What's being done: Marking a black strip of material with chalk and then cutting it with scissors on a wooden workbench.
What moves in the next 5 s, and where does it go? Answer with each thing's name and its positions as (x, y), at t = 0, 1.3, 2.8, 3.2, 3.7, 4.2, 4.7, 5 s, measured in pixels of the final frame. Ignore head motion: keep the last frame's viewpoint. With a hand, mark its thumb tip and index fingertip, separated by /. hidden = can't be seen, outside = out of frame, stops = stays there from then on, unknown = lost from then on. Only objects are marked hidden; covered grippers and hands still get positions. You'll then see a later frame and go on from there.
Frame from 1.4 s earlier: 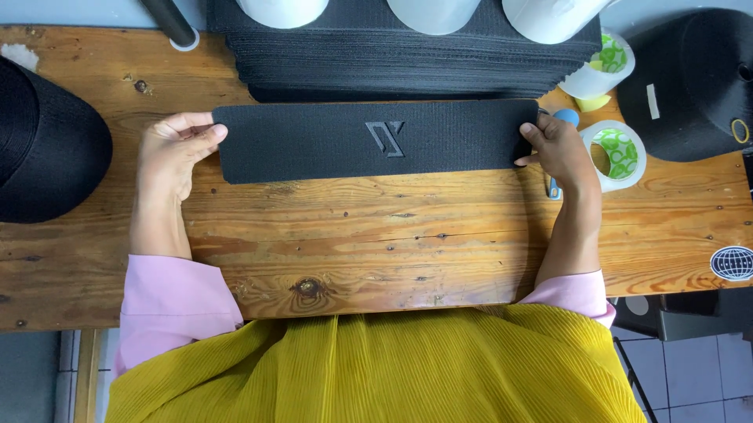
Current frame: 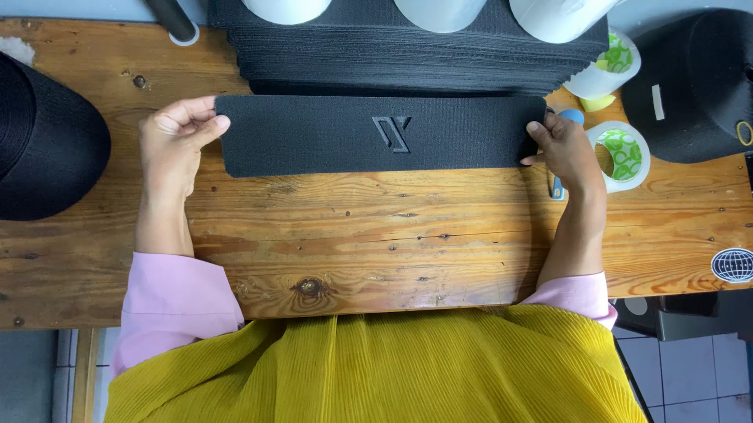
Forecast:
left hand: (227, 121)/(220, 99) (227, 118)/(218, 94) (227, 118)/(228, 111) (223, 123)/(216, 101) (232, 143)/(237, 138) (239, 175)/(236, 140) (240, 173)/(219, 156) (234, 166)/(220, 164)
right hand: (530, 122)/(551, 140) (537, 124)/(534, 140) (524, 130)/(537, 152) (525, 128)/(537, 150) (525, 129)/(529, 147) (521, 127)/(544, 145) stops

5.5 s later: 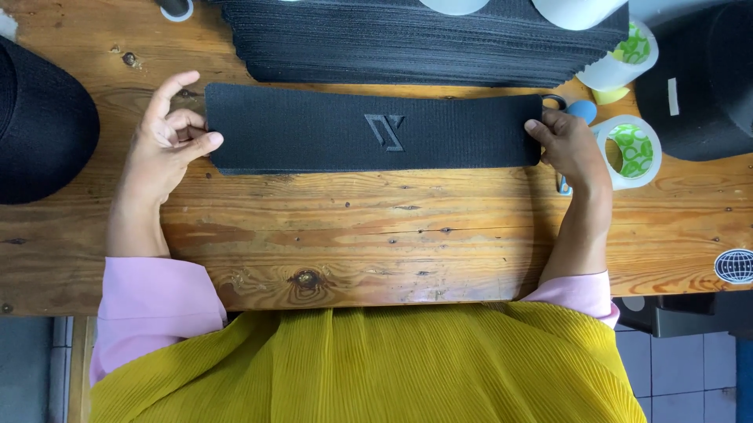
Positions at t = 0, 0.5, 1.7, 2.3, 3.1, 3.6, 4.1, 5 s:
plain black strip: hidden hidden (379, 128) hidden hidden (377, 107) (375, 112) (368, 100)
left hand: (221, 138)/(196, 76) (219, 138)/(189, 74) (211, 141)/(198, 137) (191, 116)/(186, 122) (192, 118)/(191, 105) (189, 121)/(182, 111) (185, 114)/(171, 125) (173, 108)/(156, 114)
right hand: (529, 123)/(550, 142) (536, 117)/(534, 124) (551, 130)/(548, 123) (553, 124)/(568, 137) (545, 125)/(541, 114) (551, 117)/(552, 112) (543, 121)/(543, 114) (542, 122)/(546, 112)

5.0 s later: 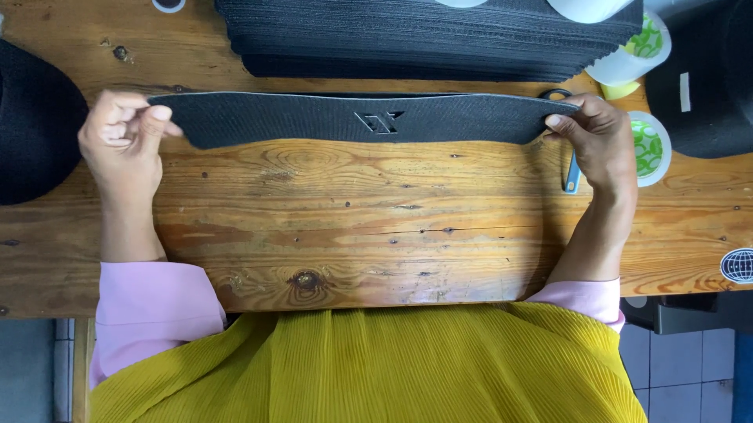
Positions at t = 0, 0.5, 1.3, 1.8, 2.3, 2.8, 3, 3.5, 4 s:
black strip with logo cutout: (367, 120) (347, 112) (350, 108) (350, 115) (354, 133) (354, 138) (356, 142) (358, 137) (341, 147)
plain black strip: (367, 95) hidden hidden hidden hidden hidden hidden hidden (358, 181)
left hand: (165, 104)/(148, 110) (141, 92)/(129, 93) (146, 92)/(136, 99) (143, 90)/(135, 94) (172, 108)/(171, 115) (178, 112)/(179, 118) (185, 116)/(183, 114) (184, 115)/(182, 113) (184, 123)/(170, 110)
right hand: (548, 118)/(553, 107) (531, 114)/(537, 112) (536, 109)/(539, 119) (539, 111)/(544, 126) (529, 124)/(541, 143) (525, 126)/(542, 148) (522, 128)/(544, 149) (529, 122)/(547, 142) (512, 131)/(527, 147)

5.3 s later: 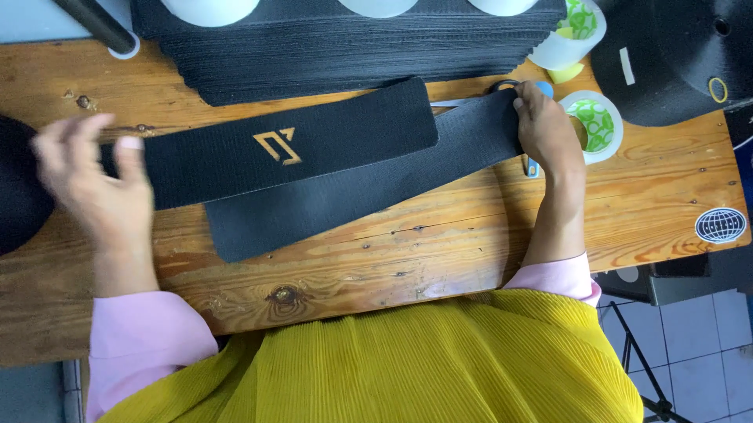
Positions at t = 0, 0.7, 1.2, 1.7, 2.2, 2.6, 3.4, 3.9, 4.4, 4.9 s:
plain black strip: (367, 188) (418, 194) (352, 229) (318, 273) (306, 261) (306, 261) (304, 266) (301, 256) (300, 260) (300, 262)
black-handled scissors: (488, 94) (488, 94) (488, 94) (488, 94) (488, 94) (488, 94) (488, 94) (488, 94) (466, 101) (462, 106)
left hand: (126, 135)/(109, 119) (292, 197)/(291, 141) (313, 235)/(324, 174) (346, 155)/(342, 159) (316, 136)/(315, 144) (313, 144)/(315, 132) (330, 149)/(320, 161) (322, 139)/(308, 156) (317, 136)/(298, 168) (318, 137)/(299, 171)
right hand: (519, 103)/(513, 96) (571, 92)/(562, 98) (465, 106)/(464, 92) (370, 135)/(364, 111) (348, 133)/(343, 131) (364, 141)/(370, 161) (359, 147)/(370, 169) (450, 98)/(441, 107) (503, 126)/(502, 109) (494, 133)/(497, 110)

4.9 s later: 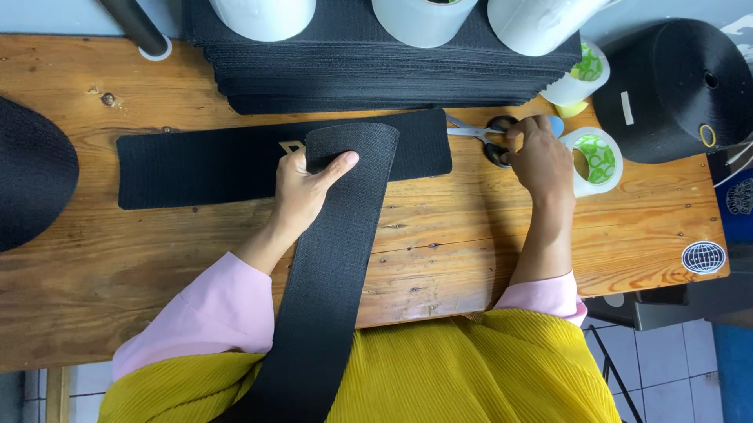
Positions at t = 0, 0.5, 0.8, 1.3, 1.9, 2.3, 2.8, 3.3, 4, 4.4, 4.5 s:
black strip with logo cutout: (284, 159) (284, 159) (284, 164) (278, 173) (286, 165) stops
black-handled scissors: (484, 133) (488, 146) (508, 154) (480, 146) (407, 156) (398, 159) stops
left hand: (357, 152)/(333, 183) (354, 152)/(339, 175) (354, 150)/(348, 152) (347, 148)/(341, 144) (343, 150)/(340, 146) (344, 155)/(340, 152) (349, 155)/(342, 158) stops
right hand: (508, 159)/(512, 138) (503, 166)/(507, 150) (521, 170)/(524, 151) (463, 178)/(446, 183) (391, 190)/(404, 178) (387, 197)/(410, 184) (385, 199)/(410, 185) (390, 193)/(412, 183) stops

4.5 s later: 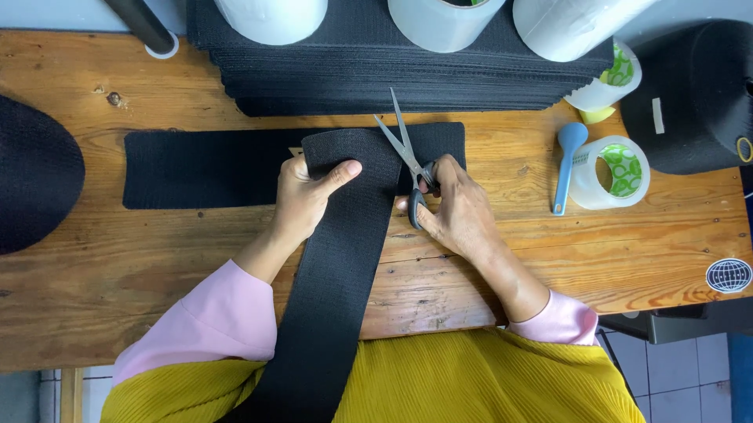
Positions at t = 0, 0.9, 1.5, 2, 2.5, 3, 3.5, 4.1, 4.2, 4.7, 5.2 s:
plain black strip: (335, 277) (335, 277) (334, 279) (337, 285) (335, 292) (342, 289) (368, 206) (432, 230) (442, 226) (401, 218) (362, 257)
black-handled scissors: (413, 165) (413, 165) (443, 155) (468, 147) (446, 163) (493, 154) (518, 145) (632, 146) (637, 143) (645, 157) (487, 181)
left hand: (361, 162)/(353, 163) (360, 163)/(353, 163) (363, 165)/(356, 161) (362, 171)/(366, 152) (373, 186)/(364, 170) (402, 201)/(419, 194) (362, 136)/(357, 101) (349, 326)/(369, 195) (342, 336)/(357, 229) (327, 273)/(320, 233) (391, 212)/(358, 120)
right hand: (403, 199)/(426, 189) (409, 199)/(427, 190) (418, 180)/(437, 179) (429, 172)/(426, 169) (404, 184)/(409, 173) (438, 175)/(433, 175) (470, 171)/(446, 165) (543, 148)/(532, 146) (556, 132)/(555, 134) (563, 121)/(563, 125) (431, 168)/(436, 161)

